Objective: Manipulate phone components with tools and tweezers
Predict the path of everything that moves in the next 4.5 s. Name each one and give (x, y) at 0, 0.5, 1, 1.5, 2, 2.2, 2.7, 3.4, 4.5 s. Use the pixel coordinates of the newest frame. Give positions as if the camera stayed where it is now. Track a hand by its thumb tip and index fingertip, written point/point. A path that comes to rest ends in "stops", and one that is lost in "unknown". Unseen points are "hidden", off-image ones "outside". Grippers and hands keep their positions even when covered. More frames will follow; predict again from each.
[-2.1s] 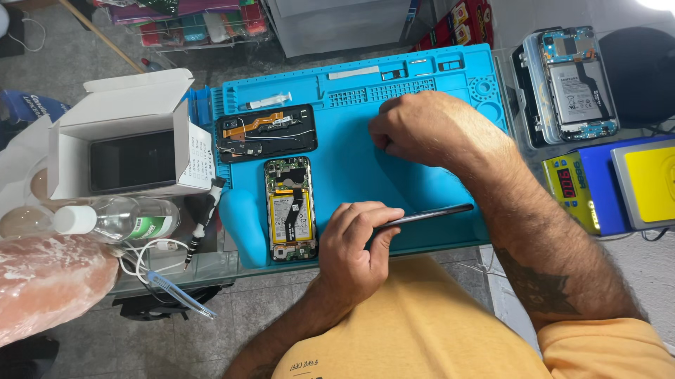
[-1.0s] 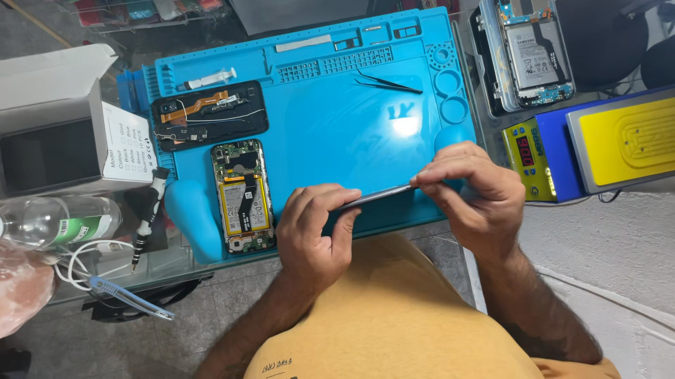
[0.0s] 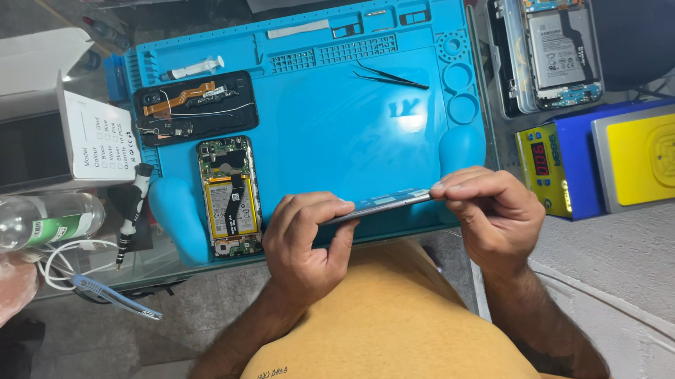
left hand: (357, 215)/(350, 207) (356, 214)/(348, 208) (358, 214)/(348, 209) (357, 214)/(346, 210) (355, 214)/(344, 210) (356, 214)/(345, 210) (356, 213)/(343, 209) (355, 209)/(343, 195) (355, 212)/(344, 200)
right hand: (445, 195)/(450, 197) (452, 200)/(455, 198) (424, 200)/(423, 202) (413, 199)/(411, 199) (405, 202)/(405, 202) (407, 200)/(402, 201) (452, 166)/(454, 167) (424, 160)/(417, 158) (396, 185)/(411, 200)

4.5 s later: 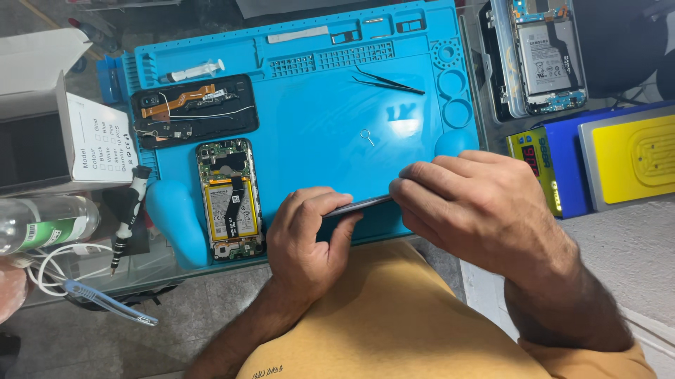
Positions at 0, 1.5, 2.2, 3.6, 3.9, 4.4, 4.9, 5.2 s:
SIM card tray: hidden (400, 121) hidden (411, 46) stops
right hand: (398, 183)/(412, 198) (421, 116)/(420, 116) (444, 33)/(460, 36) (372, 136)/(371, 129) (374, 144)/(366, 127) (368, 145)/(362, 143) (393, 1)/(386, 4) (393, 13)/(385, 18)

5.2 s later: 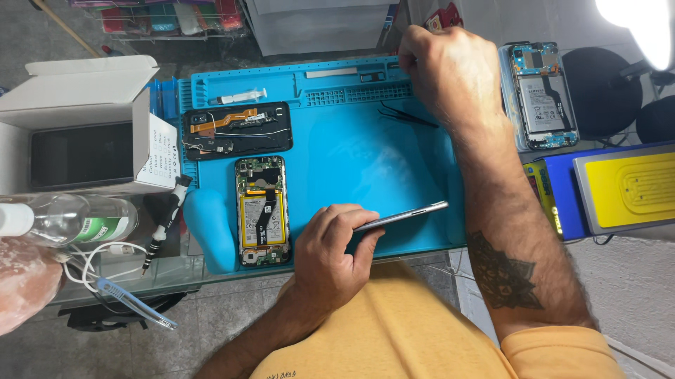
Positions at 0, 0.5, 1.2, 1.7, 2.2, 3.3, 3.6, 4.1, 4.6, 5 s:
cracked smartphone with stickers on its back: (397, 218) (390, 212) (382, 206) (396, 204) (405, 193) (374, 195) (380, 186) stops
left hand: (381, 226)/(373, 216) (372, 223)/(363, 214) (373, 220)/(360, 210) (378, 216)/(359, 191) (401, 253)/(373, 180) (407, 260)/(343, 193) (405, 249)/(341, 185) (404, 239)/(344, 176) (400, 238)/(345, 180) (396, 238)/(342, 181)
right hand: (418, 62)/(411, 65) (447, 202)/(425, 190) (430, 196)/(423, 185) (448, 197)/(439, 172) (451, 171)/(436, 156) (408, 177)/(396, 136) (415, 177)/(396, 153) (416, 182)/(402, 173) (413, 185)/(401, 179) (410, 185)/(401, 180)

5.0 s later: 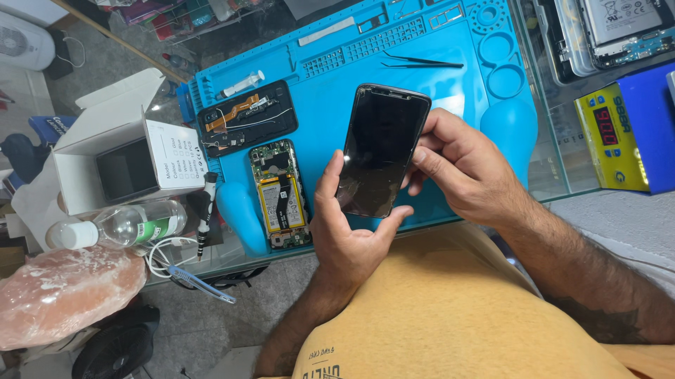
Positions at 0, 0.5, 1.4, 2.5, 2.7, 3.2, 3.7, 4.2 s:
cracked smartphone with stickers on its back: (381, 152) (373, 177) (372, 172) (374, 160) (373, 160) (375, 159) (370, 168) (351, 170)
left hand: (412, 209)/(335, 159) (386, 210)/(343, 168) (381, 193)/(344, 156) (386, 202)/(338, 141) (413, 225)/(335, 139) (382, 202)/(337, 138) (416, 224)/(349, 139) (354, 204)/(372, 187)
right hand: (411, 151)/(403, 146) (407, 160)/(391, 164) (395, 167)/(387, 152) (401, 150)/(398, 139) (403, 142)/(390, 128) (408, 143)/(391, 123) (399, 173)/(382, 139) (386, 171)/(394, 161)

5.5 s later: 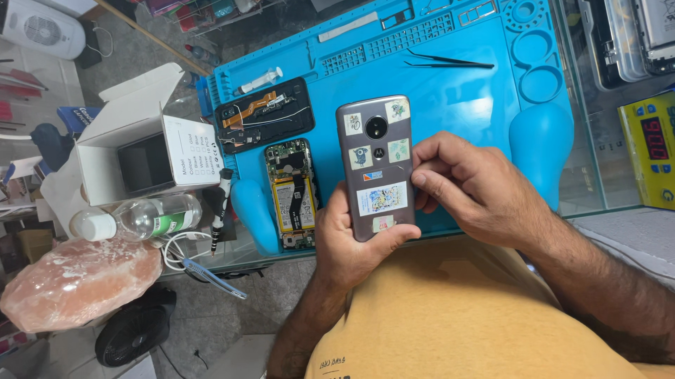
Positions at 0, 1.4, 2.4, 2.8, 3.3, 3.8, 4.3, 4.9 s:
cracked smartphone with stickers on its back: (378, 168) (379, 171) (401, 181) (413, 196) (412, 200) (418, 202) (401, 236) (431, 193)
left hand: (417, 230)/(379, 191) (424, 236)/(382, 188) (405, 212)/(391, 187) (390, 208)/(391, 196) (387, 212)/(389, 197) (383, 213)/(392, 198) (401, 227)/(369, 226) (383, 208)/(376, 204)
right hand: (417, 176)/(410, 171) (420, 178)/(411, 173) (419, 179)/(421, 126) (437, 169)/(420, 131) (425, 172)/(415, 141) (429, 180)/(438, 155) (402, 206)/(384, 200) (447, 200)/(454, 188)

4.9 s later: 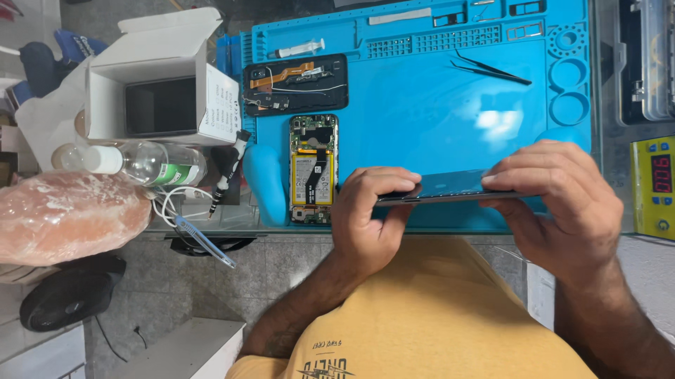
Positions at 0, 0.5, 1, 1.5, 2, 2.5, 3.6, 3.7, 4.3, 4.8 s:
cracked smartphone with stickers on its back: (459, 187) (440, 186) (439, 183) (447, 185) (439, 187) stops
black phone back cover with orange flex cable: (295, 85) (295, 85) (295, 85) (295, 85) (295, 85) (299, 85) (410, 125) stops
small thin gray rectangular sheet: hidden hidden hidden hidden hidden hidden (229, 99) (229, 99) (253, 87) (273, 76)
left hand: (411, 194)/(410, 187) (398, 190)/(407, 185) (413, 208)/(422, 201) (318, 257)/(323, 251) (282, 245)/(286, 232) (290, 241)/(280, 223) (279, 224)/(277, 217) (274, 199)/(262, 188) (261, 103)/(233, 65) (275, 85)/(270, 91)
right hand: (481, 194)/(490, 183) (456, 193)/(469, 182) (464, 210)/(476, 192) (465, 210)/(474, 195) (344, 113)/(340, 102) (338, 100)/(344, 101) (463, 142)/(466, 147) (469, 141)/(469, 152) (470, 140)/(475, 150) (473, 143)/(478, 153)

